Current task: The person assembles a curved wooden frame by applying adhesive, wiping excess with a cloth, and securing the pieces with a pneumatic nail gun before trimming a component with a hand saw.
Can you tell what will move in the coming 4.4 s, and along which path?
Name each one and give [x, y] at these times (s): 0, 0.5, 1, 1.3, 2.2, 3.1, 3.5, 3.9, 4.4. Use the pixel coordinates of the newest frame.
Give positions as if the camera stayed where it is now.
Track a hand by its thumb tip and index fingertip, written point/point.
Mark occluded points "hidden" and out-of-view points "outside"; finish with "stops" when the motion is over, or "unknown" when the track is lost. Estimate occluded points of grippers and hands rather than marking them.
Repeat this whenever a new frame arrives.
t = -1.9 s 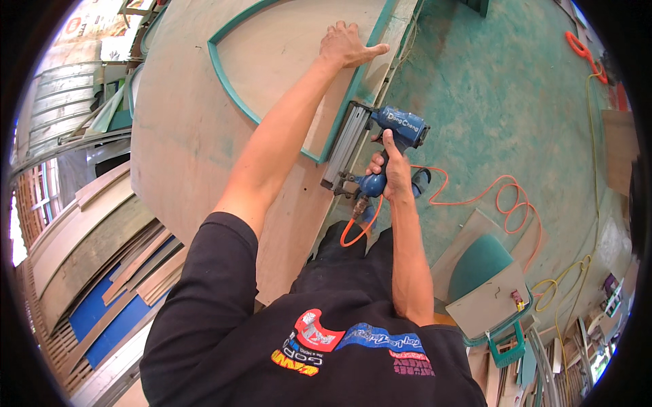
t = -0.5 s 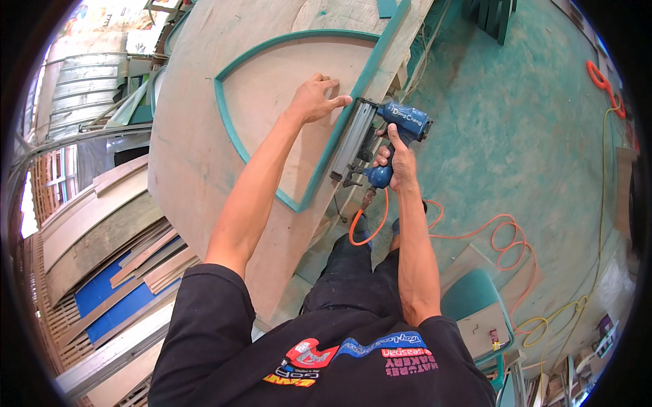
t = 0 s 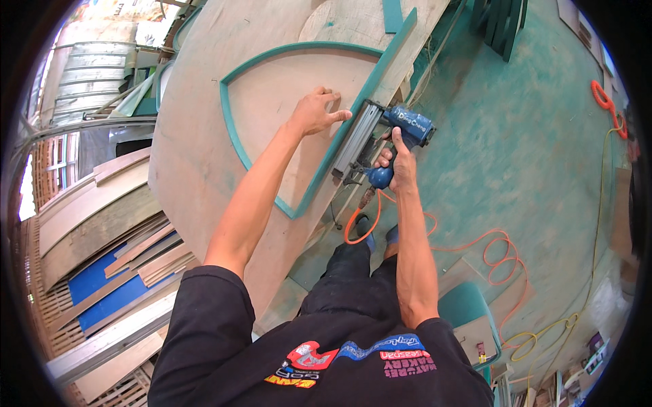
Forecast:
blue pneumatic nail gun: [391, 140] [407, 140] [503, 100] [486, 0] outside outside outside outside outside
left hand: [353, 117]/[338, 97] [359, 127]/[340, 99] [380, 111]/[356, 89] [376, 116]/[348, 91] [386, 120]/[352, 115] [393, 116]/[358, 107] [375, 109]/[352, 110] [352, 69]/[334, 78] [353, 69]/[335, 79]
right hand: [398, 128]/[385, 136] [422, 132]/[405, 138] [523, 93]/[508, 93] outside outside outside outside outside outside

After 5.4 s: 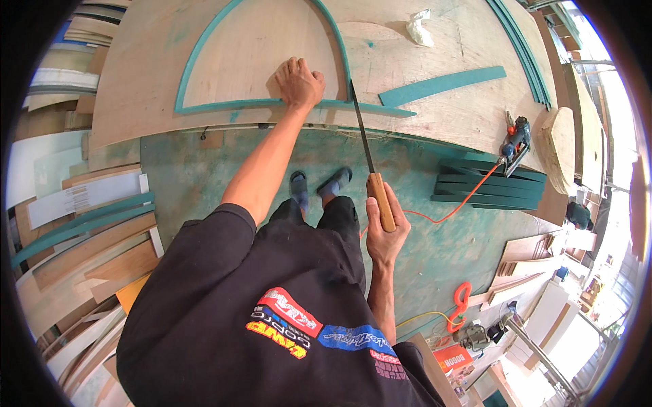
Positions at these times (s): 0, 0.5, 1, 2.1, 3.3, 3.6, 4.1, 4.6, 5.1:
blue pneumatic nail gun: [517, 143] [517, 143] [517, 143] [517, 143] [374, 174] [343, 161] [337, 158] [337, 160] [340, 164]
hand saw with wooden handle: [372, 171] [364, 156] [363, 147] [481, 116] stops
left hand: [313, 72]/[303, 63] [310, 70]/[300, 62] [312, 68]/[302, 60] [301, 80]/[293, 69] [318, 78]/[304, 67] stops
right hand: [373, 197]/[384, 183] [362, 183]/[374, 169] [360, 171]/[372, 159] [487, 121]/[495, 121] [390, 177]/[375, 167] [356, 156]/[340, 152] [349, 154]/[334, 148] [347, 153]/[333, 147] [353, 163]/[338, 153]

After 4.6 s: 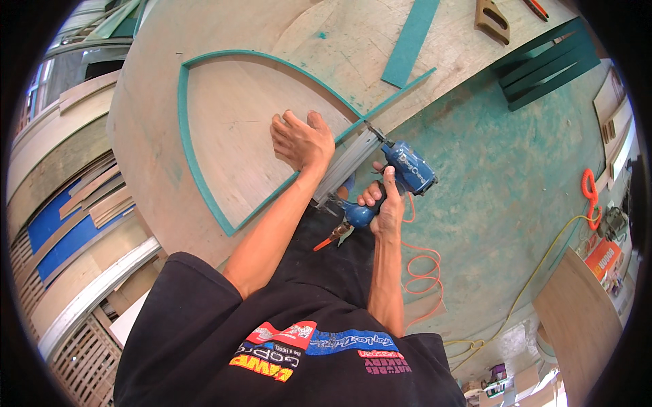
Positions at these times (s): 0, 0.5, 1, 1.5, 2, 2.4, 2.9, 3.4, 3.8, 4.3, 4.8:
blue pneumatic nail gun: [387, 178] [393, 180] [395, 186] [422, 200] [412, 196] [413, 202] [442, 205] [430, 206] [401, 222] [311, 278] [258, 264]
left hand: [311, 115]/[290, 116] [305, 114]/[288, 115] [305, 114]/[287, 116] [324, 77]/[312, 96] [326, 79]/[310, 93] [332, 104]/[339, 92] [331, 95]/[338, 90] [202, 167]/[196, 164] [204, 160]/[208, 163] [200, 135]/[205, 137] [199, 132]/[203, 132]
right hand: [391, 167]/[375, 168] [404, 170]/[384, 168] [412, 175]/[391, 174] [439, 197]/[423, 194] [429, 192]/[412, 189] [426, 198]/[411, 195] [461, 201]/[445, 194] [442, 199]/[433, 189] [415, 213]/[405, 207] [337, 278]/[324, 264] [264, 261]/[254, 255]

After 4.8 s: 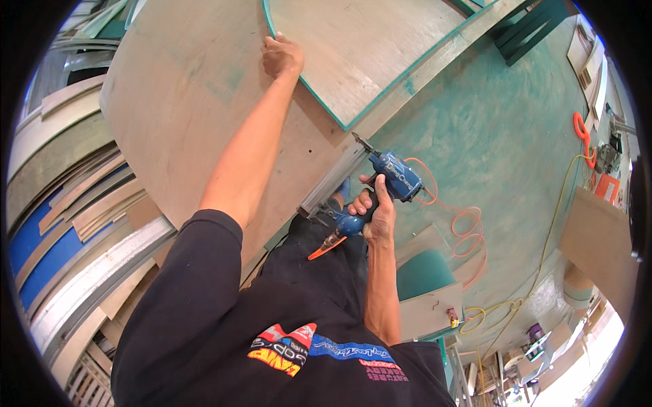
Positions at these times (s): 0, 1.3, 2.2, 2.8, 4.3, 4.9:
blue pneumatic nail gun: [372, 186] [369, 185] [368, 186] [370, 184] [457, 204] [518, 169]
left hand: [279, 33]/[274, 42] [285, 30]/[279, 41] [285, 31]/[279, 40] [286, 32]/[281, 41] [280, 54]/[285, 64] [338, 145]/[313, 139]
right hand: [385, 175]/[362, 178] [378, 176]/[355, 174] [373, 175]/[356, 171] [378, 177]/[359, 174] [480, 197]/[464, 194] [536, 167]/[527, 163]

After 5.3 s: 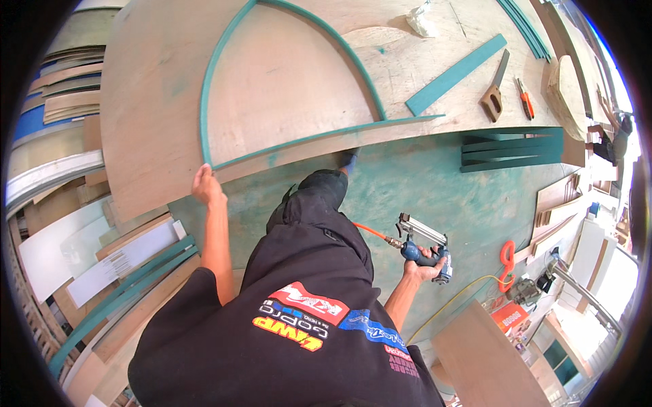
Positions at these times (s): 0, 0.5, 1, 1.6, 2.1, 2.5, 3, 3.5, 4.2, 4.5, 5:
blue pneumatic nail gun: [426, 252] [528, 173] [543, 108] [544, 98] [531, 82] [529, 82] [526, 85] [536, 96] stops
hand saw with wooden handle: [495, 90] [495, 90] [495, 90] [495, 90] [495, 90] [495, 90] [495, 90] [495, 90] [496, 83] [537, 91] [436, 187]
left hand: [205, 166]/[204, 165] [200, 178]/[198, 180] [358, 132]/[339, 127] [350, 136]/[337, 136] [346, 138]/[337, 135] [345, 136]/[335, 133] [344, 135]/[334, 132] [342, 135]/[333, 129] [346, 129]/[330, 126] [351, 128]/[331, 125] [346, 92]/[322, 86]
right hand: [446, 258]/[438, 249] [528, 168]/[525, 166] [541, 103]/[540, 107] [537, 95]/[538, 93] [529, 92]/[532, 83] [526, 90]/[533, 80] [523, 95]/[530, 80] [492, 104]/[492, 96] [480, 101]/[487, 93] [529, 112]/[530, 106] [438, 208]/[445, 190]

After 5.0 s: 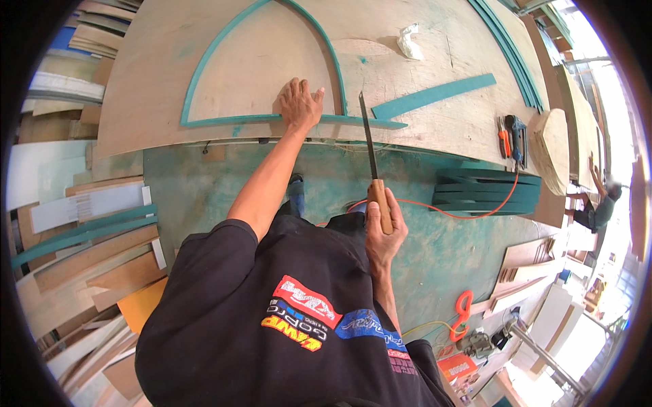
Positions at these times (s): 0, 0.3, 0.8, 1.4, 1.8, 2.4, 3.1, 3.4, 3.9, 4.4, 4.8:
hand saw with wooden handle: [375, 177] [355, 174] [357, 180] [357, 187] [357, 195] [353, 153] [357, 182] [355, 198] [355, 181] [351, 150] [349, 164]
right hand: [375, 203]/[388, 190] [352, 203]/[365, 187] [354, 203]/[366, 187] [355, 208]/[366, 191] [353, 216]/[365, 198] [351, 185]/[362, 170] [353, 211]/[365, 194] [352, 214]/[364, 198] [350, 206]/[363, 188] [347, 186]/[359, 169] [343, 191]/[355, 174]

